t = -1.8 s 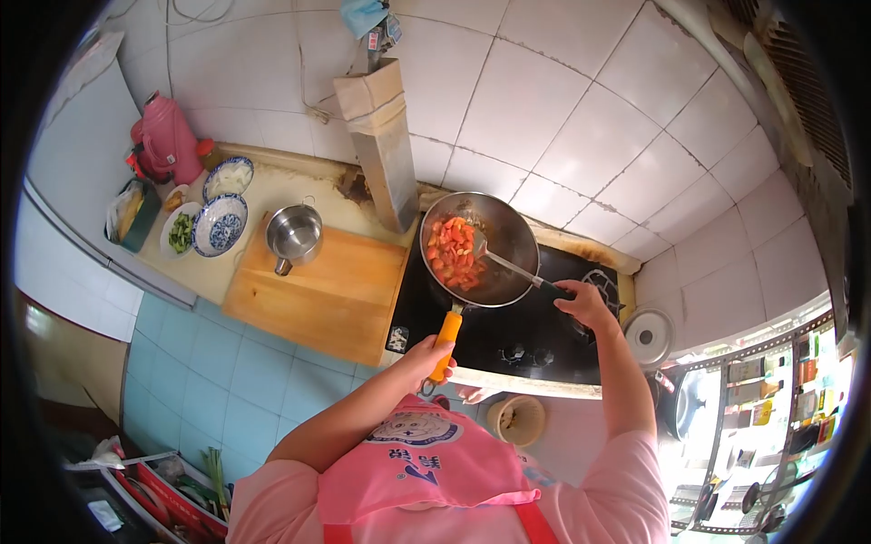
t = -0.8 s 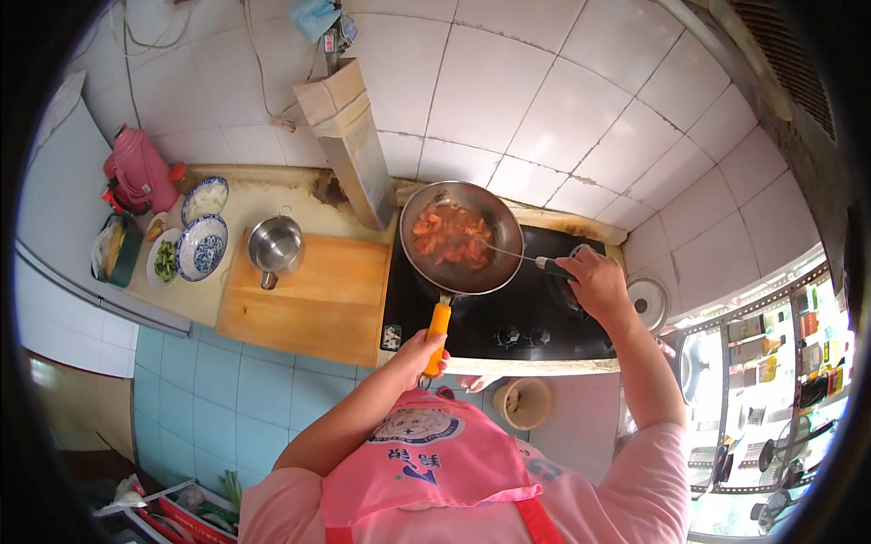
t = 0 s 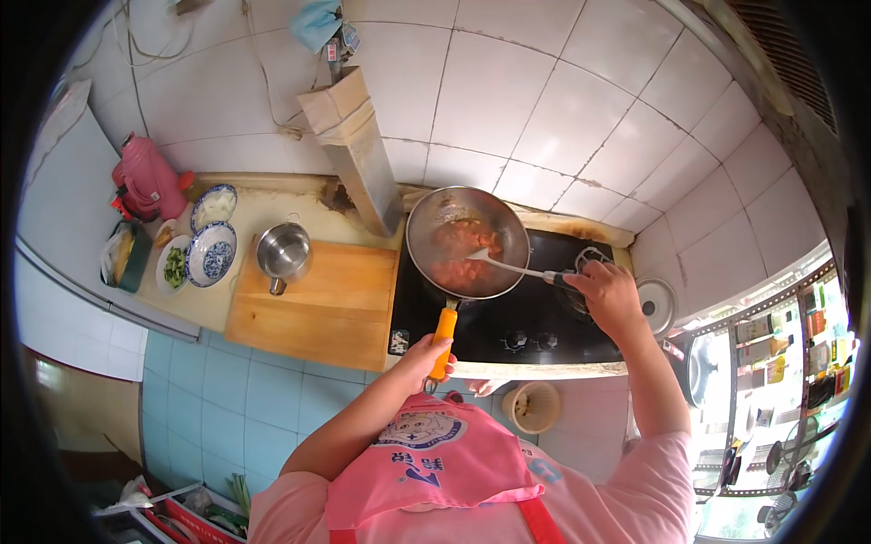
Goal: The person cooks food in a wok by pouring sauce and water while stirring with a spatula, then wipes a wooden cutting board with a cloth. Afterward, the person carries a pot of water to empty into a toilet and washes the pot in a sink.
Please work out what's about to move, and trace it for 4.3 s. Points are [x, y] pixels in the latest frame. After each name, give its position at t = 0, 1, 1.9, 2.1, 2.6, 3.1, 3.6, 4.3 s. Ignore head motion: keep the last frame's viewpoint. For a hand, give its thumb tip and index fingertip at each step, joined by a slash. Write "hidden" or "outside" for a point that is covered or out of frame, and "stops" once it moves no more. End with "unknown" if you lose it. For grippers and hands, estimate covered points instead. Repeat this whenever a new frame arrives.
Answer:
metal spatula with dark green handle: [525, 271] [491, 300] [501, 296] [508, 299] [505, 283] [514, 290] stops
small steel pot with handle: [283, 252] [273, 256] [283, 252] [286, 257] [328, 294] [441, 347] [488, 374] [476, 344]
left hand: [448, 338]/[451, 342] [279, 294]/[275, 296] [279, 269]/[276, 284] [280, 278]/[276, 291] [299, 316]/[292, 336] [374, 363]/[361, 385] [397, 396]/[391, 404] [397, 336]/[434, 333]
right hand: [589, 285]/[573, 279] [527, 347]/[528, 322] [520, 367]/[532, 344] [522, 364]/[535, 342] [538, 340]/[537, 315] [500, 357]/[496, 309] [500, 365]/[467, 334] [499, 345]/[473, 313]

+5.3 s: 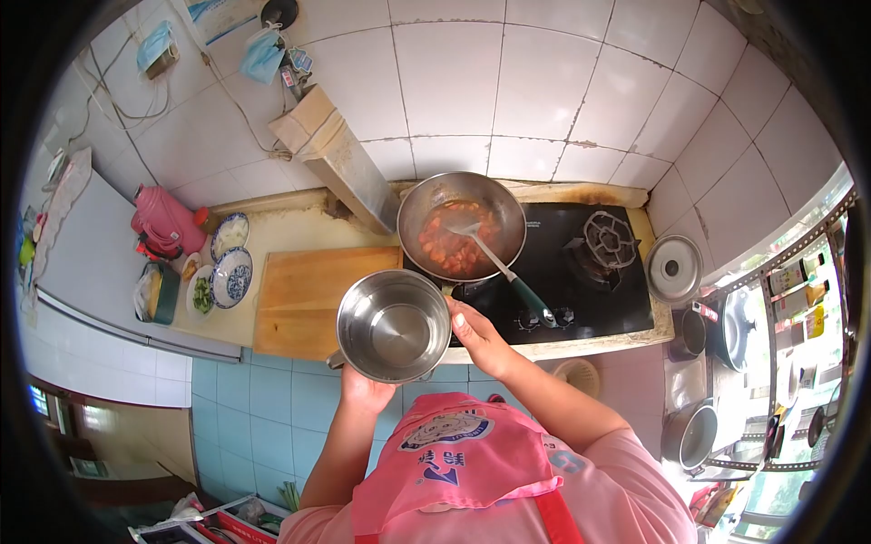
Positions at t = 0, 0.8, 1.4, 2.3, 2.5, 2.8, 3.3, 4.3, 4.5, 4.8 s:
metal spatula with dark green handle: [501, 265] [501, 265] [501, 265] [501, 265] [501, 265] [518, 267] [534, 268] [534, 274] stops
small steel pot with handle: [393, 325] [401, 327] [416, 328] [390, 312] [369, 292] [365, 279] [369, 250] [375, 251] [377, 251] [383, 242]
left hand: [357, 333]/[390, 323] [361, 349]/[385, 333] [322, 333]/[350, 315] [354, 330]/[380, 313] [337, 312]/[362, 300] [334, 294]/[354, 288] [343, 258]/[354, 257] [347, 258]/[362, 259] [349, 254]/[363, 259] [358, 243]/[361, 245]
right hand: [453, 321]/[438, 295] [446, 327]/[427, 306] [463, 315]/[441, 302] [521, 306]/[535, 260] [526, 309]/[537, 265] [543, 304]/[547, 281] [560, 317]/[561, 303] [559, 327]/[563, 309] stops

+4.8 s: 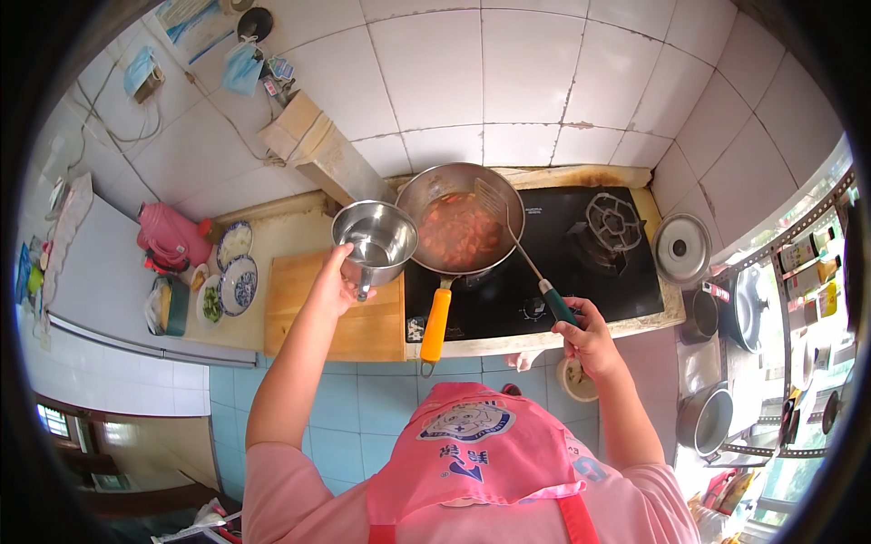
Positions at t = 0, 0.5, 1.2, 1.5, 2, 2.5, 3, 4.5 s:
metal spatula with dark green handle: [532, 265] [535, 265] [537, 266] [538, 266] [541, 267] [541, 270] [539, 271] [491, 248]
small steel pot with handle: [374, 241] [381, 226] [383, 222] [383, 221] [387, 220] [389, 219] [390, 217] [321, 298]
left hand: [348, 244]/[353, 246] [358, 223]/[364, 229] [364, 215]/[357, 216] [365, 213]/[355, 213] [368, 210]/[360, 207] [375, 211]/[364, 205] [381, 209]/[364, 200] [292, 317]/[316, 306]

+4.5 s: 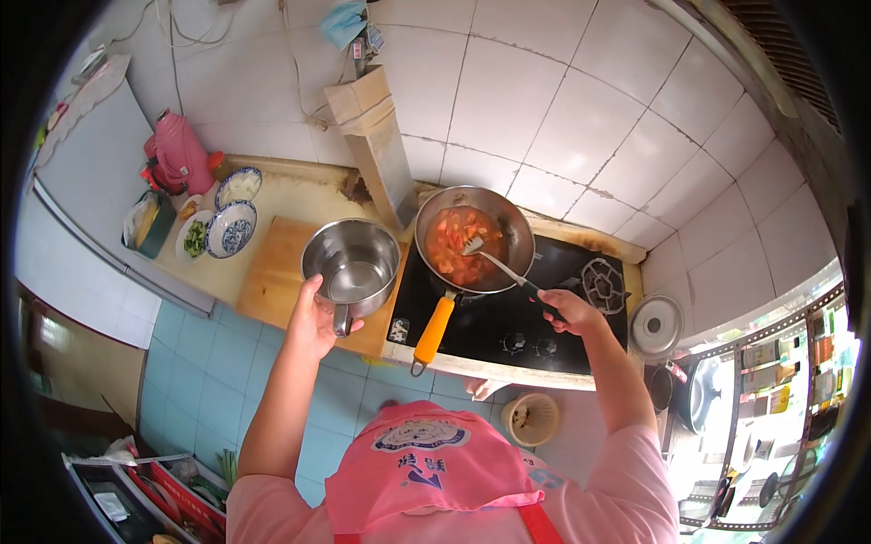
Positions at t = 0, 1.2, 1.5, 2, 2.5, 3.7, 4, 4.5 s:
metal spatula with dark green handle: [510, 273] [522, 260] [522, 275] [529, 289] [527, 297] stops
small steel pot with handle: [350, 267] [378, 253] [381, 243] [407, 215] [427, 202] [455, 192] [483, 208] [487, 212]
left hand: [317, 274]/[337, 272] [348, 254]/[370, 259] [355, 241]/[370, 248] [392, 205]/[387, 209] [427, 192]/[408, 176] [464, 212]/[451, 158] [473, 239]/[495, 184] [470, 245]/[499, 195]
right hand: [544, 293]/[536, 304] [559, 301]/[564, 280] [561, 315]/[566, 295] [562, 340]/[570, 321] [565, 349]/[574, 329] [574, 360]/[584, 341] [576, 360]/[585, 341] [581, 351]/[591, 331]

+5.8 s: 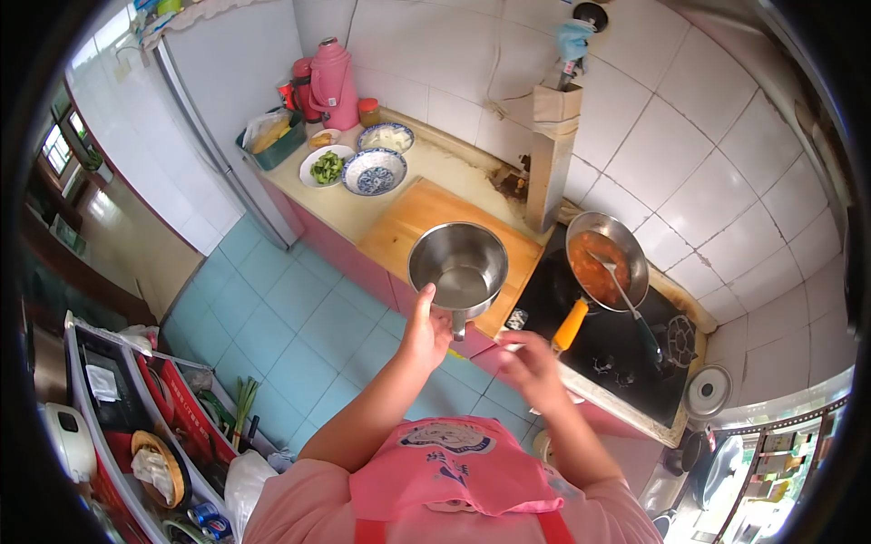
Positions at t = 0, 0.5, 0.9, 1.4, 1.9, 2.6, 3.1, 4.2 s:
small steel pot with handle: [457, 271] [380, 230] [432, 151] stops
wooden cutting board: [429, 242] [429, 242] [429, 242] [429, 242] [429, 242] [449, 246] [447, 245] [431, 275]
left hand: [427, 287]/[450, 285] [342, 257]/[344, 256] [340, 201]/[349, 209] [354, 182]/[362, 191] [367, 178]/[376, 188] [364, 226]/[361, 223] [367, 235]/[364, 234] [358, 233]/[369, 249]
right hand: [501, 357]/[504, 340] [394, 252]/[390, 273] [440, 158]/[440, 170] [438, 146]/[438, 157] [429, 202]/[435, 206] [498, 321]/[487, 326] [499, 318]/[490, 323] [495, 324]/[481, 332]

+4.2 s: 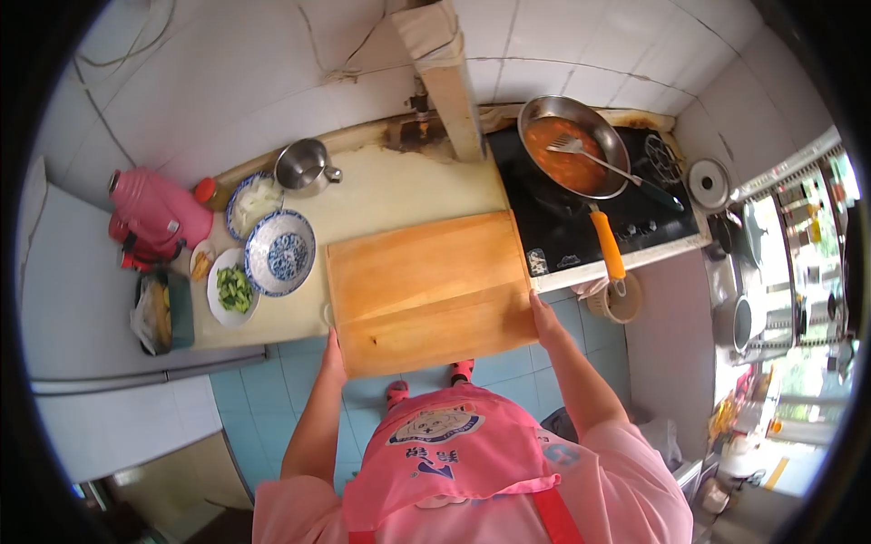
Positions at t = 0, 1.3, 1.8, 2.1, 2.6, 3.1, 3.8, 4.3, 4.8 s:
wooden cutting board: [430, 294] [624, 450] [678, 428] [699, 428] [711, 470] [709, 492] [706, 497] [696, 505] [698, 494]
white cloth: hidden outside outside outside outside outside [720, 503] [742, 496] outside
left hand: [331, 328]/[354, 327] [643, 470]/[638, 452] [728, 435]/[717, 431] [747, 413]/[736, 414] [752, 470]/[744, 467] [742, 494]/[735, 492] [737, 500]/[730, 497] [731, 509]/[726, 504] [733, 502]/[728, 496]
right hand: [532, 291]/[520, 303] [629, 526]/[624, 508] [660, 502]/[658, 485] [682, 501]/[678, 491] outside outside [729, 506]/[736, 504] [745, 502]/[750, 501] outside

